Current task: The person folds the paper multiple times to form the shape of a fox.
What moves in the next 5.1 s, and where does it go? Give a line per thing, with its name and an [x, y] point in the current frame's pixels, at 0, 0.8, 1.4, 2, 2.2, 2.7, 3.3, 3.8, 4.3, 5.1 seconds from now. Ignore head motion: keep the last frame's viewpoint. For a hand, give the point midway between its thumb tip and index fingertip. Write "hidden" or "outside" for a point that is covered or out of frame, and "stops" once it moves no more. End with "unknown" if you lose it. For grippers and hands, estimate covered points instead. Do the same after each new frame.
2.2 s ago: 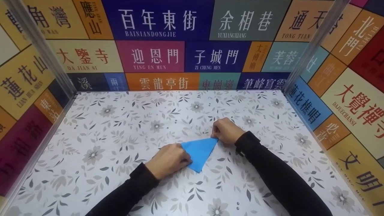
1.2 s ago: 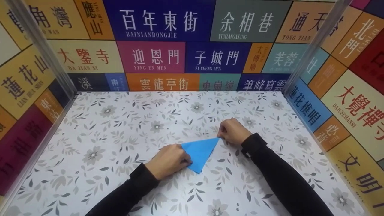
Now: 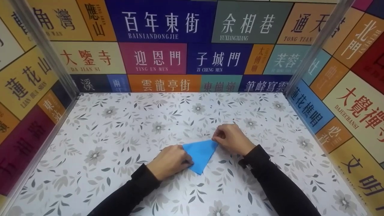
left hand: [196, 162] [196, 162] [195, 162] [196, 162] [195, 162] [197, 162] [195, 162] [193, 151] [194, 143] [195, 140]
right hand: [217, 136] [210, 148] [209, 152] [206, 152] [207, 154] stops

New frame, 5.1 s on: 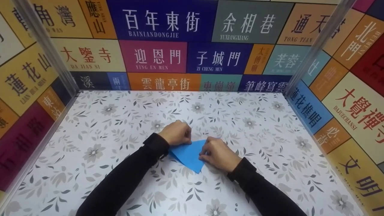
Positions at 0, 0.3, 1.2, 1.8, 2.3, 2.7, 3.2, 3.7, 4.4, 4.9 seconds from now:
left hand: [194, 139] [194, 138] [192, 138] [187, 139] [186, 139] [184, 140] [183, 141] [179, 141] [175, 143] [170, 144]

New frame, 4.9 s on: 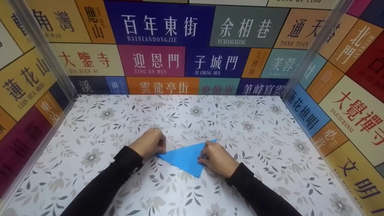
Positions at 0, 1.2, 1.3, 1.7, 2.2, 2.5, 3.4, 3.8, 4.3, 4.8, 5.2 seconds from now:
blue folded paper: [188, 158] [189, 158] [188, 158] [189, 158] [189, 158] [190, 158] [191, 158] [190, 158] [190, 157] [193, 151] [195, 144]
left hand: [169, 148] [161, 150] [161, 149] [165, 148] [176, 147] [184, 146] [191, 146] [191, 145] [191, 143] [192, 139] [194, 133]
right hand: [202, 158] [203, 158] [202, 158] [202, 158] [202, 158] [202, 157] [202, 158] [202, 158] [203, 157] [206, 148] [212, 138]

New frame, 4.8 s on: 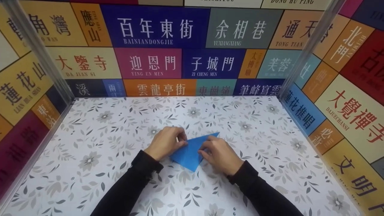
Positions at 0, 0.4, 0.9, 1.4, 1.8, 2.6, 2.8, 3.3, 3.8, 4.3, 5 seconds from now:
blue folded paper: [191, 152] [193, 145] [196, 143] [196, 144] [194, 145] [195, 145] [195, 146] [195, 145] [194, 147] [193, 147] [191, 145]
left hand: [190, 140] [191, 134] [195, 134] [198, 136] [198, 136] [198, 136] [199, 137] [199, 136] [199, 137] [198, 139] [193, 137]
right hand: [204, 149] [209, 138] [207, 131] [205, 135] stops

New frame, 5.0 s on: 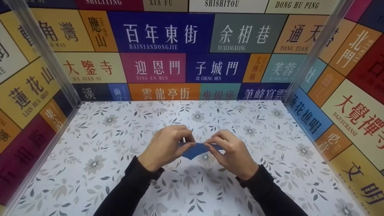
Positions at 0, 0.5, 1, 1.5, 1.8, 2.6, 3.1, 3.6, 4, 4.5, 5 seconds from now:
blue folded paper: [195, 150] [190, 144] [188, 143] [183, 137] [179, 131] [191, 141] [196, 149] [200, 152] stops
left hand: [198, 142] [191, 137] [188, 134] [181, 128] [177, 124] [191, 133] [199, 141] [203, 144] stops
right hand: [210, 143] [216, 138] [219, 135] [228, 129] [233, 125] [222, 130] [212, 139] [210, 144] stops

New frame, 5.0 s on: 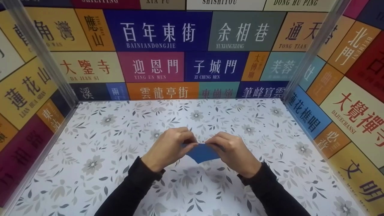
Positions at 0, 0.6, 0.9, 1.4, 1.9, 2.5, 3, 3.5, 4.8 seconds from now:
blue folded paper: [202, 152] [209, 144] [209, 142] [209, 143] [217, 139] [215, 141] [211, 146] [206, 150] [198, 152]
left hand: [200, 142] [187, 132] [181, 128] [180, 128] [173, 125] [178, 126] [186, 130] [195, 139] [192, 138]
right hand: [211, 143] [221, 135] [224, 133] [223, 134] [230, 130] [228, 132] [223, 135] [218, 139] [217, 139]

